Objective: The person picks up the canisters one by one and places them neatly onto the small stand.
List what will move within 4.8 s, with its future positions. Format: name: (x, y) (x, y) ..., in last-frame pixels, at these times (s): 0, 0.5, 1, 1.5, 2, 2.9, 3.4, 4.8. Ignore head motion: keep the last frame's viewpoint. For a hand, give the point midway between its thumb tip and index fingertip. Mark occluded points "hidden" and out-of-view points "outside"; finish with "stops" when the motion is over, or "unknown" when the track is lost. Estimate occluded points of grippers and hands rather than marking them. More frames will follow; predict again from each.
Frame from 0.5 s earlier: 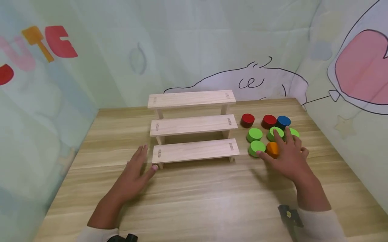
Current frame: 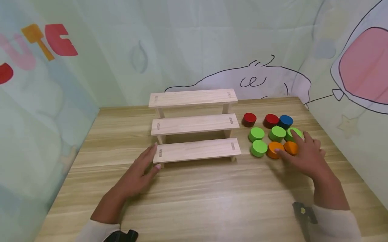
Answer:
orange round canister: (291, 148) (291, 148) (291, 149) (291, 150) (291, 149) (297, 144) (293, 129) (196, 86)
left hand: (152, 153) (152, 153) (154, 155) (146, 145) (147, 139) (148, 139) unknown
right hand: (274, 138) (279, 145) (281, 147) (283, 149) (282, 149) (288, 142) (283, 126) (192, 84)

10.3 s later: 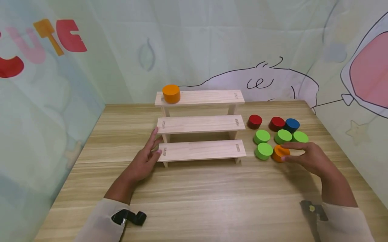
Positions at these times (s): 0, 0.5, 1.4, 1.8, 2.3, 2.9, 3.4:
orange round canister: (281, 153) (280, 153) (282, 151) (287, 149) (289, 137) (286, 117) (262, 93)
right hand: (271, 151) (271, 154) (274, 151) (277, 146) (280, 134) (275, 115) (254, 94)

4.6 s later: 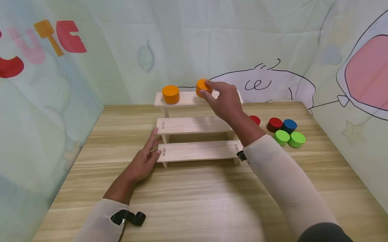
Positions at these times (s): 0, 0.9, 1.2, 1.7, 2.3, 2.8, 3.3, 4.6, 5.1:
right hand: (195, 87) (192, 93) (194, 93) (202, 92) (222, 96) (232, 105) (243, 116) (252, 146) (254, 150)

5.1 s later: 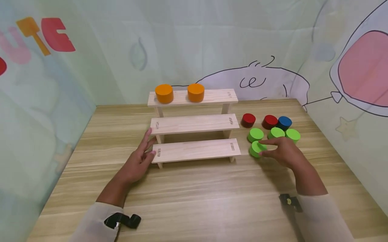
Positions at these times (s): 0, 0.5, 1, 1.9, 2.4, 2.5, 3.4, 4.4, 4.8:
green round canister: (258, 149) (258, 149) (258, 150) (257, 138) (261, 130) (261, 129) (245, 96) (226, 89) (224, 90)
right hand: (250, 148) (250, 150) (249, 150) (251, 139) (253, 131) (253, 129) (238, 96) (218, 88) (216, 88)

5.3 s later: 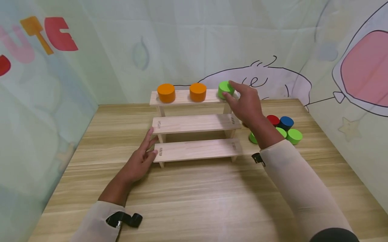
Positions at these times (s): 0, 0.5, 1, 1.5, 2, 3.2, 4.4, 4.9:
green round canister: (252, 137) (252, 137) (252, 137) (252, 137) (252, 137) (258, 136) (258, 132) (260, 125)
right hand: (218, 88) (221, 88) (239, 86) (248, 98) (250, 117) (248, 133) (248, 132) (251, 123)

